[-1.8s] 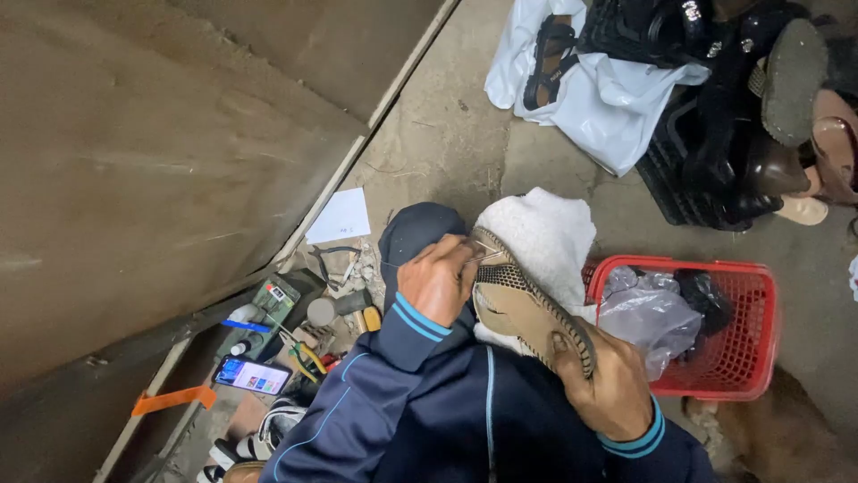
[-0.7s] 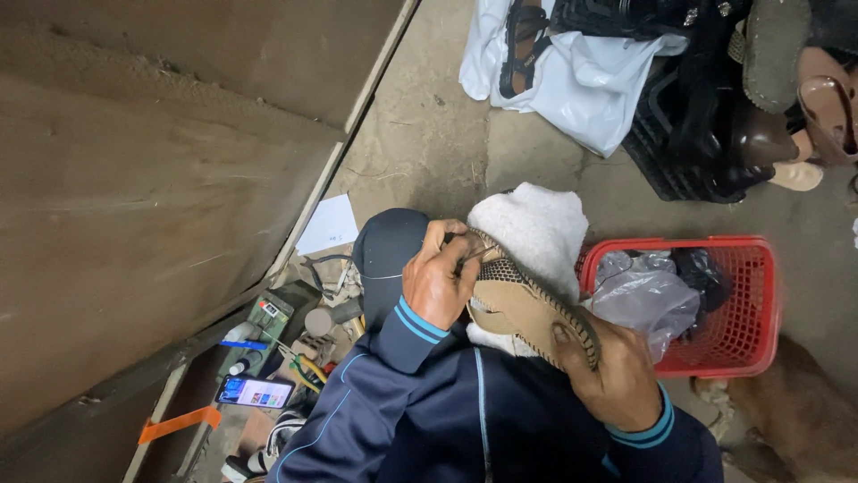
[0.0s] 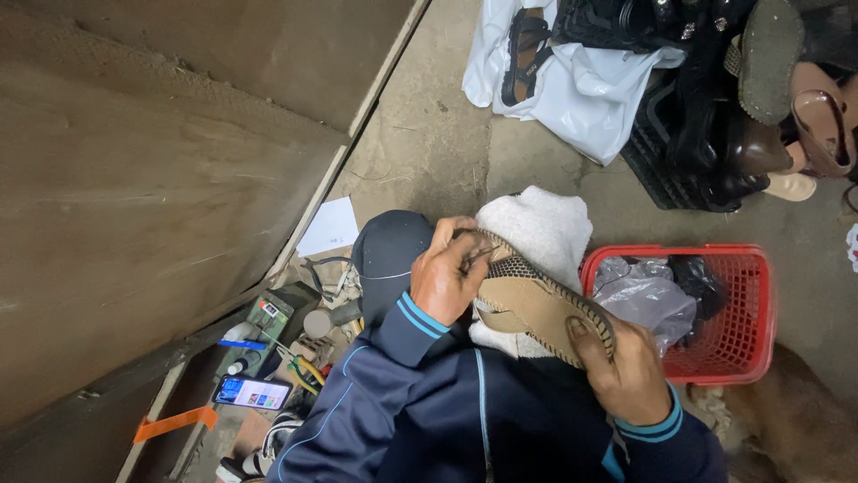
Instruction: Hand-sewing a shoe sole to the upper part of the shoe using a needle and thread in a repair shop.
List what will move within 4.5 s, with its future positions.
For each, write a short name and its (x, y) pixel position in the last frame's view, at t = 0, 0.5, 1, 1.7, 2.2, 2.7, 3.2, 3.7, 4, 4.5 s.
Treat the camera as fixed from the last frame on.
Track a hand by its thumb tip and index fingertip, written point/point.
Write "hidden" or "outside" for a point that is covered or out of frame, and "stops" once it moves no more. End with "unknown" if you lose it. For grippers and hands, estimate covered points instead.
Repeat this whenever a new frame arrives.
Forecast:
tan flip-flop sandal: (536, 301) (534, 300) (508, 301) (483, 317) (485, 315) (493, 313) (488, 317) (496, 320) (542, 310) (544, 304)
sewing awl: (472, 259) (469, 253) hidden hidden (431, 280) (437, 293) (447, 295) (452, 295) (450, 293) (492, 278)
white thread: (387, 276) (385, 276) (430, 268) (414, 263) (388, 270) (390, 274) (393, 275) (393, 277) (389, 278) (406, 281)
left hand: (483, 257)/(484, 250) (484, 251)/(483, 245) (396, 266)/(409, 280) (326, 274)/(322, 269) (442, 280)/(448, 271) (444, 293)/(465, 271) (452, 292)/(471, 275) (466, 284)/(479, 273) (467, 292)/(469, 275) (486, 304)/(496, 280)
right hand: (578, 324)/(584, 349) (579, 322)/(582, 346) (532, 339)/(534, 329) (569, 274)/(587, 253) (542, 266)/(524, 273) (519, 407)/(517, 286) (499, 422)/(513, 301) (472, 414)/(512, 303) (589, 330)/(581, 320) (609, 312)/(597, 302)

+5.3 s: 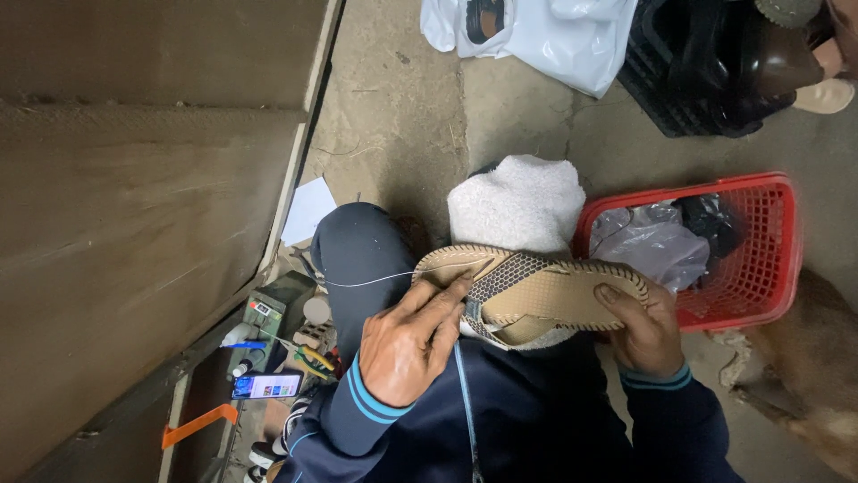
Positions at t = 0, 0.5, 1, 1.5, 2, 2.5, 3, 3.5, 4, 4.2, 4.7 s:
tan flip-flop sandal: (531, 291) (515, 304) (464, 344) (473, 338) (422, 349) (430, 364) (436, 363) (435, 349) (421, 355) stops
sewing awl: (466, 276) (453, 278) hidden hidden hidden (432, 292) (436, 287) (434, 277) (367, 283) (343, 296) (366, 301)
white thread: (374, 282) (374, 282) (374, 282) (374, 282) (485, 271) (445, 302) (443, 272) (452, 264) (400, 273) (388, 273) (414, 271)
left hand: (457, 306)/(467, 274) (431, 308)/(451, 276) (397, 305)/(419, 285) (425, 286)/(444, 270) (398, 291)/(410, 279) (410, 291)/(414, 291) (414, 289)/(414, 294) (415, 279)/(417, 278) (384, 288)/(340, 305) (369, 297)/(327, 317) (378, 298)/(375, 325)
right hand: (601, 290)/(589, 273) (534, 342)/(550, 301) (476, 377)/(466, 313) (486, 380)/(474, 305) (562, 306)/(563, 304) (459, 328)/(459, 322) (456, 294)/(447, 286) (477, 278)/(461, 237) (453, 282)/(440, 253) (450, 290)/(441, 269) (486, 427)/(483, 407)

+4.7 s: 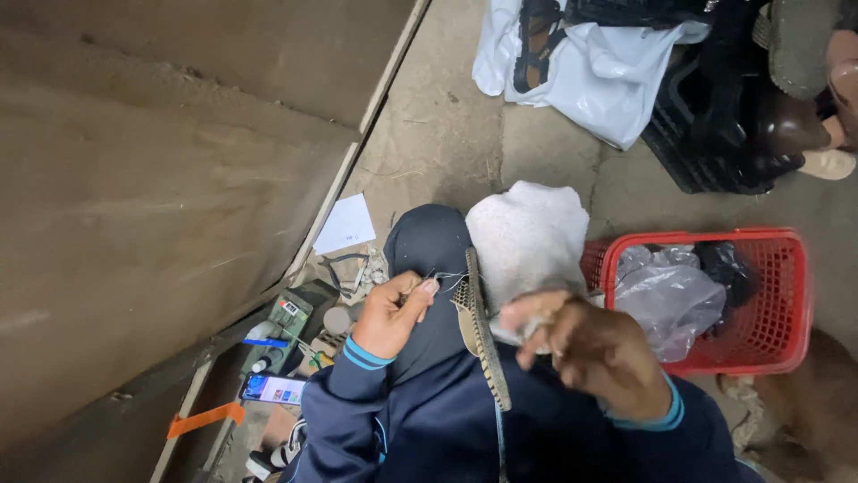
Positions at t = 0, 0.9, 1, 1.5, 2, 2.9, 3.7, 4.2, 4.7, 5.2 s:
tan flip-flop sandal: (480, 329) (548, 304) (549, 305) (548, 306) (546, 304) (536, 297) (501, 311) (508, 313) (513, 312) (522, 312)
sewing awl: (418, 287) (460, 304) (456, 322) (456, 308) (461, 282) (447, 314) (450, 297) (452, 289) (482, 299) (497, 302)
white thread: (449, 279) (421, 279) (433, 276) (422, 279) (477, 275) (440, 275) (442, 266) (400, 273) (404, 279) (413, 282)
left hand: (430, 285)/(423, 312) (485, 304)/(486, 302) (485, 324)/(482, 327) (482, 300)/(475, 315) (465, 280)/(452, 293) (428, 337)/(435, 336) (429, 279)/(425, 258) (458, 280)/(466, 271) (484, 299)/(493, 268) (492, 307)/(501, 267)
right hand: (553, 375)/(551, 357) (586, 322)/(569, 284) (585, 323)/(569, 285) (587, 320)/(570, 285) (588, 318)/(582, 285) (569, 321)/(570, 317) (531, 280)/(530, 250) (569, 262)/(576, 265) (548, 342)/(536, 275) (560, 344)/(550, 298)

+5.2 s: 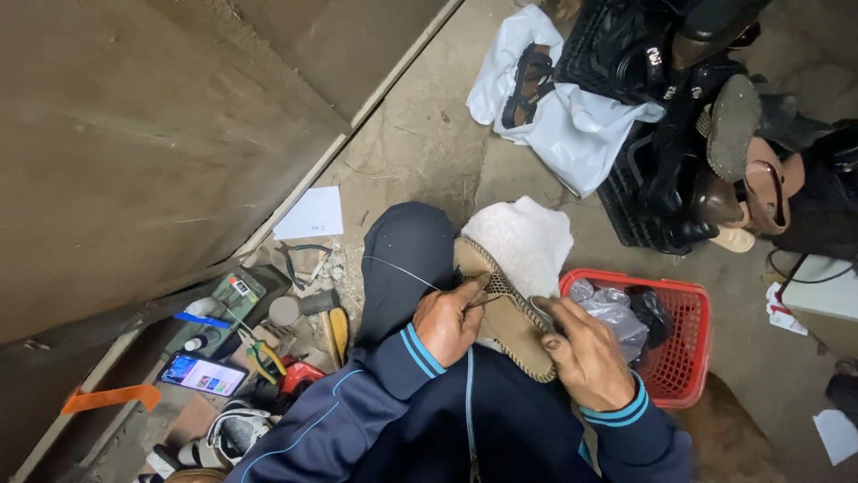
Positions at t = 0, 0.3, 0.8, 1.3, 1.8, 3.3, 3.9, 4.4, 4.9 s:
tan flip-flop sandal: (508, 311) (507, 312) (513, 309) (518, 306) (556, 306) (570, 302) (570, 304) (571, 304) (493, 305)
white thread: (404, 271) (404, 271) (409, 273) (410, 274) (436, 257) stops
left hand: (475, 307)/(489, 271) (481, 303)/(493, 273) (483, 305)/(494, 273) (481, 306)/(499, 276) (482, 310)/(494, 282) (506, 285)/(511, 278) (503, 287)/(505, 285) (509, 298)/(518, 276) (441, 285)/(454, 273)
right hand: (549, 338)/(532, 304) (562, 328)/(536, 331) (581, 330)/(550, 335) (544, 340)/(547, 326) (608, 321)/(600, 336) (617, 315)/(607, 296) (616, 315)/(608, 295) (605, 330)/(604, 340) (481, 337)/(502, 287)

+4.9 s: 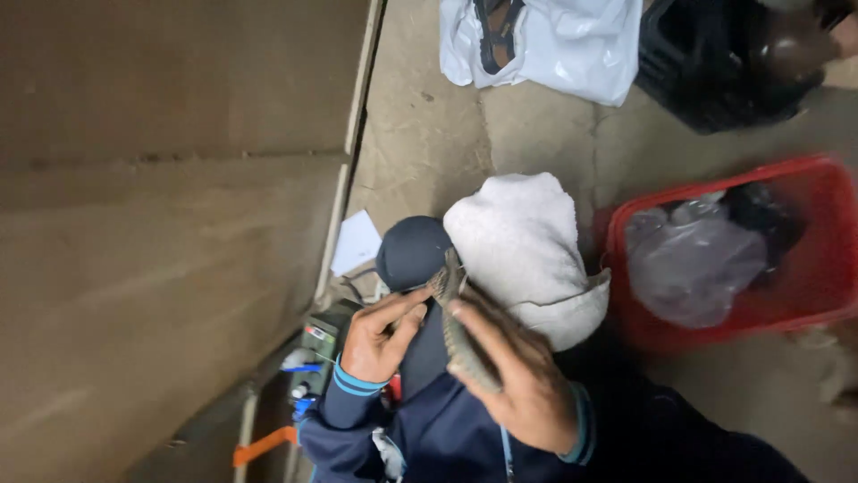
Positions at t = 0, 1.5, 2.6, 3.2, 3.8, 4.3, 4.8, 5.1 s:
tan flip-flop sandal: (460, 325) (427, 329) (431, 331) (440, 318) (459, 312) stops
sewing awl: hidden (445, 271) (445, 273) (444, 263) (392, 304) (375, 324) (411, 316) (404, 320)
white thread: (556, 301) (539, 294) (454, 273) (453, 264) (410, 291) (397, 292) (384, 296) (375, 302)
left hand: (420, 310)/(431, 291) (403, 289)/(405, 294) (405, 289)/(429, 258) (413, 282)/(424, 249) (408, 307)/(389, 307) (399, 308)/(395, 316) (427, 311)/(421, 318) (427, 316)/(431, 327)
right hand: (453, 365)/(457, 306) (604, 257)/(585, 253) (454, 276)/(450, 269) (480, 267)/(458, 224) (482, 286)/(470, 275) (480, 335)/(462, 320) (448, 345)/(436, 280) (436, 357)/(432, 287)

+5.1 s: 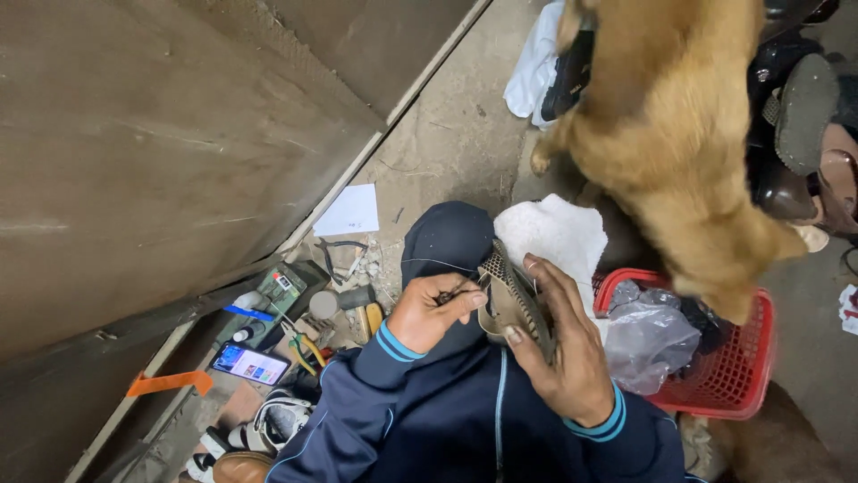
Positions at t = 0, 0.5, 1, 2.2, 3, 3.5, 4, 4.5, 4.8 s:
tan flip-flop sandal: (513, 303) (522, 305) (538, 305) (557, 291) (555, 286) (509, 294) (509, 294) (506, 289) (512, 294)
sewing awl: (454, 291) (462, 301) (485, 293) (542, 265) (518, 266) (299, 316) (401, 292) (478, 274) (468, 283)
white thread: (440, 263) (444, 262) (437, 264) (432, 261) (467, 244) (415, 275) (463, 252) (470, 265) (559, 306)
left hand: (482, 294)/(478, 306) (481, 292)/(454, 323) (499, 299)/(503, 286) (538, 258)/(529, 260) (541, 267)/(506, 275) (284, 309)/(285, 345) (436, 263)/(433, 249) (480, 274)/(482, 277) (486, 280)/(495, 280)
right hand: (515, 327)/(530, 264) (536, 323)/(546, 270) (571, 325)/(576, 343) (601, 319)/(624, 354) (594, 326)/(596, 333) (594, 326)/(576, 309) (553, 276)/(567, 242) (579, 283)/(560, 299) (588, 258)/(573, 280)

